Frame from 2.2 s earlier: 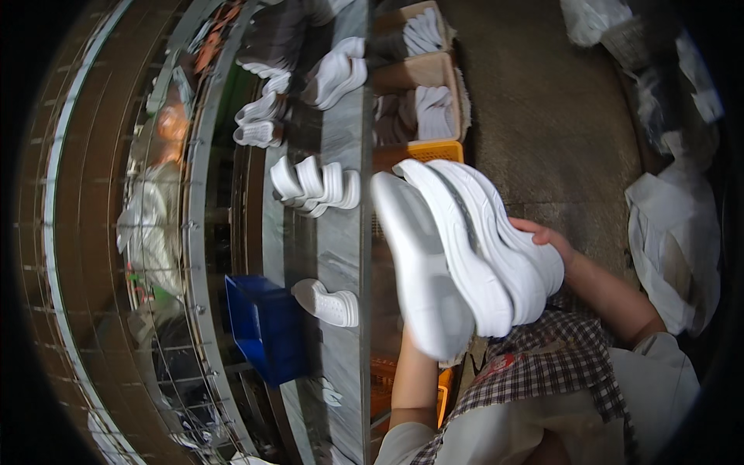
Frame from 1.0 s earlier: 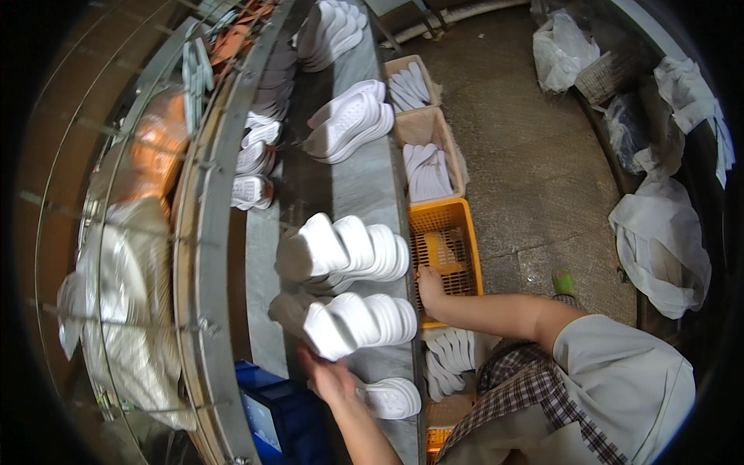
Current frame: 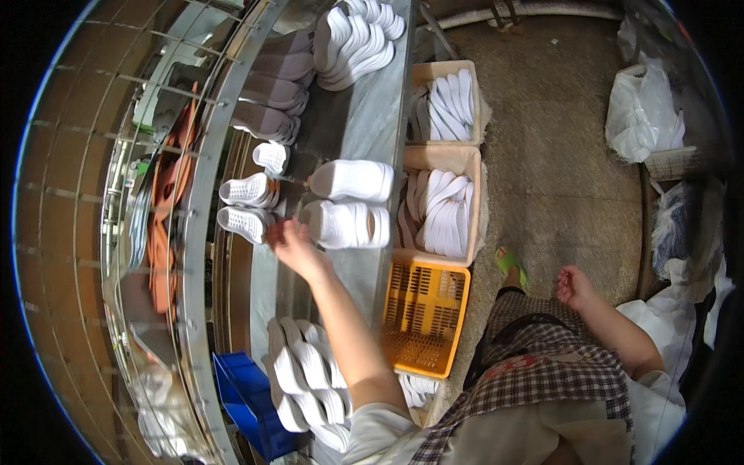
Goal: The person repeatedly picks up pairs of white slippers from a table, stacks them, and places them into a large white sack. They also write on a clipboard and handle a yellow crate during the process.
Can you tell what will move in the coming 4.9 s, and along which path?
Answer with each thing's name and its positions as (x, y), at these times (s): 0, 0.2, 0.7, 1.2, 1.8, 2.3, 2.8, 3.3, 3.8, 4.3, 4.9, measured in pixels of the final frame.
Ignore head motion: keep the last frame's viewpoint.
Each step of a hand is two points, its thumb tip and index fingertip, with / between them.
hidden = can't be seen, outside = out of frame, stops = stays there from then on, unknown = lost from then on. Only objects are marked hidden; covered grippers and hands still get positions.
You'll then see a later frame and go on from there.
stack of white and orange shoe soles: (248, 191) (248, 191) (249, 200) (266, 164) (495, 81) (529, 126) (530, 129) (523, 123) (506, 85) (534, 109) (541, 78)
left hand: (288, 221)/(280, 219) (258, 203)/(257, 205) (259, 198)/(271, 192) (284, 209)/(293, 197) (476, 102)/(467, 109) (509, 121)/(519, 121) (514, 114)/(530, 115) (509, 128)/(515, 127) (483, 85)/(491, 91) (487, 100)/(497, 106) (493, 101)/(514, 93)
right hand: (565, 267)/(565, 274) (567, 232)/(567, 238) (539, 197)/(539, 203) (490, 142)/(486, 146) (527, 81)/(500, 87) (542, 110)/(526, 139) (543, 116)/(528, 145) (542, 101)/(521, 124) (549, 95)/(529, 81) (560, 87)/(539, 67) (582, 66)/(561, 66)

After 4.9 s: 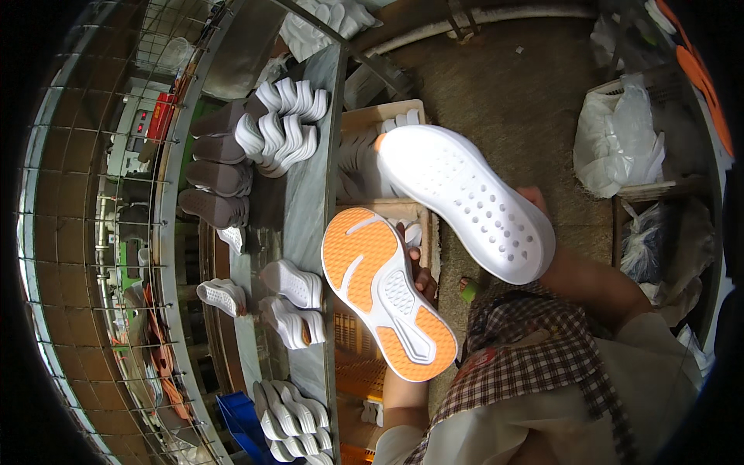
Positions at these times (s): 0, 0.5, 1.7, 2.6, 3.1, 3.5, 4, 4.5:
stack of white and orange shoe soles: (436, 238) (430, 260) (324, 293) (270, 288) stops
stack of white and orange shoe soles with a tag: (221, 296) (221, 296) (221, 296) (221, 296) (219, 294) (222, 318) (312, 380) (386, 305)
left hand: (382, 265)/(415, 236) (381, 255)/(414, 232) (290, 303)/(298, 285) (227, 322)/(232, 327) (237, 310)/(240, 308) (257, 341)/(256, 339) (385, 429)/(364, 414) (377, 307)/(374, 296)
right hand: (508, 193)/(473, 205) (501, 232)/(460, 230) (344, 261)/(333, 261) (316, 260)/(318, 261) (419, 276)/(418, 276) (409, 282)/(411, 282) (363, 368)/(351, 345) (415, 268)/(399, 278)

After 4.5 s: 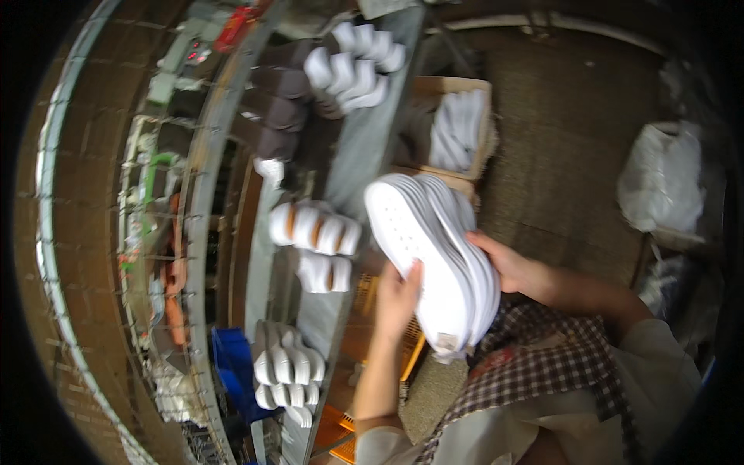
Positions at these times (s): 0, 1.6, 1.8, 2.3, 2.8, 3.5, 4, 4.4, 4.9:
stack of white and orange shoe soles with a tag: (432, 262) (470, 216) (464, 210) (460, 235) (458, 232) (478, 218) (472, 219) (450, 241) (311, 328)
left hand: (418, 264)/(414, 254) (452, 224)/(457, 208) (446, 224)/(445, 203) (448, 225)/(463, 215) (438, 238)/(455, 216) (406, 236)/(437, 207) (393, 241)/(426, 208) (431, 241)/(449, 230) (322, 311)/(324, 294)
right hand: (466, 234)/(444, 242) (496, 226)/(486, 201) (493, 239)/(491, 190) (519, 209)/(497, 184) (527, 232)/(502, 196) (547, 221)/(513, 220) (543, 229)/(513, 219) (517, 247)/(487, 225) (411, 308)/(397, 294)

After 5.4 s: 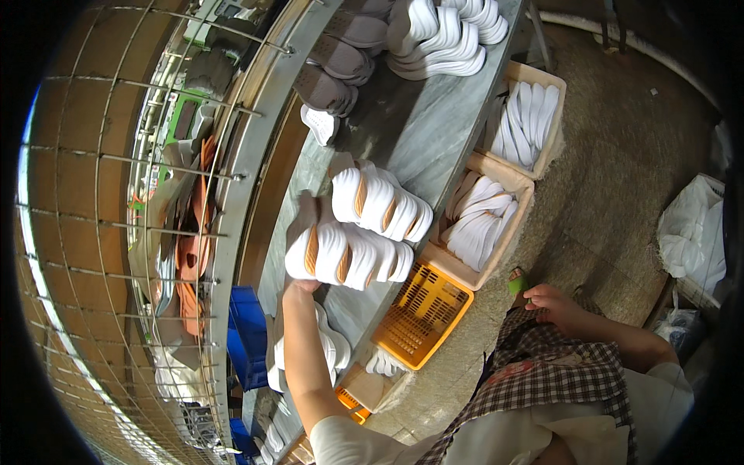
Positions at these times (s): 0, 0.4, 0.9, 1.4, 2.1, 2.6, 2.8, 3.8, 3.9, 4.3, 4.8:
left hand: (324, 221)/(323, 205) (320, 210)/(327, 209) (327, 210)/(324, 211) (309, 266)/(310, 261) (528, 328)/(525, 306) (530, 306)/(526, 303) (535, 293)/(526, 292) (564, 245)/(556, 254) (565, 243)/(557, 251) (556, 248)/(544, 251) (595, 202)/(590, 198)
right hand: (533, 303)/(524, 297) (524, 290)/(522, 294) (526, 285)/(525, 290) (525, 312)/(527, 313) (562, 327)/(567, 330) (574, 289)/(571, 292) (582, 288)/(578, 291) (602, 243)/(592, 246) (604, 238)/(594, 243) (689, 209)/(682, 205) unknown

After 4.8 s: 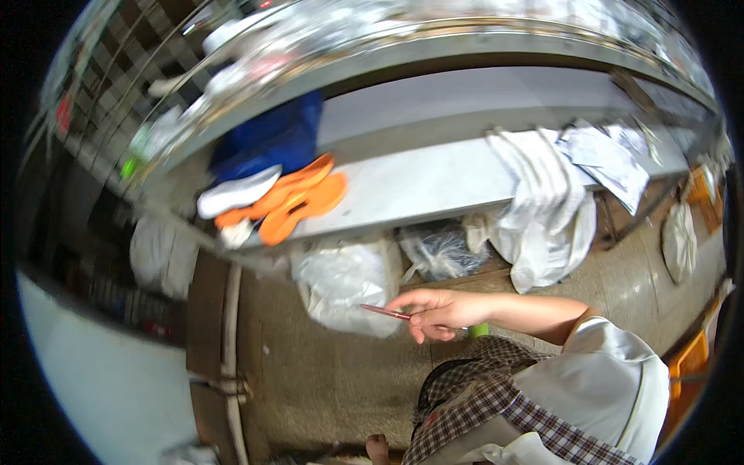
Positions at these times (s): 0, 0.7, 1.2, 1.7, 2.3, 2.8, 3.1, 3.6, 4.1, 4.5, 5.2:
red pen: (391, 313) (575, 251) (636, 218) (493, 246) (503, 204) (439, 145) (451, 146) (461, 150) (473, 155) (476, 162) (477, 163)
clipboard with papers: (604, 163) (603, 162) (594, 148) (445, 187) (424, 195) (425, 208) stops
left hand: (379, 433)/(378, 436) (459, 297)/(455, 295) (478, 260)/(476, 252) (407, 206)/(410, 204) (403, 219)/(404, 208) (427, 241)/(416, 220) (428, 245)/(419, 220) (424, 247)/(414, 226) stops
right hand: (415, 319)/(391, 317) (638, 210)/(637, 212) (624, 205)/(625, 200) (473, 239)/(481, 232) (500, 199)/(492, 202) (436, 131)/(437, 139) (438, 138)/(441, 145) (442, 148)/(451, 155) (448, 161)/(458, 163) (451, 169)/(458, 171) (452, 169)/(460, 171)

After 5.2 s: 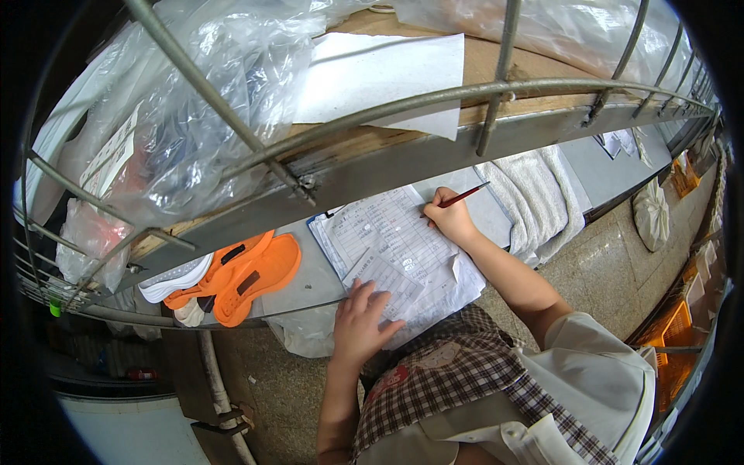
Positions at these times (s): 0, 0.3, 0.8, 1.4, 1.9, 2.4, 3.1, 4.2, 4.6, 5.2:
red pen: (456, 199) (456, 197) (482, 198) (449, 240) (433, 259) (440, 251) (434, 262) (400, 249) (398, 272) (415, 269)
left hand: (401, 322)/(386, 296) (400, 322)/(382, 295) (384, 316)/(376, 294) (347, 282)/(338, 278) (388, 310)/(376, 297) (383, 305)/(374, 293) (366, 295)/(367, 286) (347, 263)/(345, 247) (363, 288)/(347, 256) (365, 280)/(335, 249)
right hand: (424, 209)/(434, 211) (425, 208)/(437, 210) (451, 192)/(460, 197) (408, 248)/(422, 259) (398, 274)/(410, 274) (404, 259)/(416, 262) (398, 273)/(411, 275) (392, 255)/(381, 230) (388, 272)/(377, 254) (395, 255)/(403, 247)

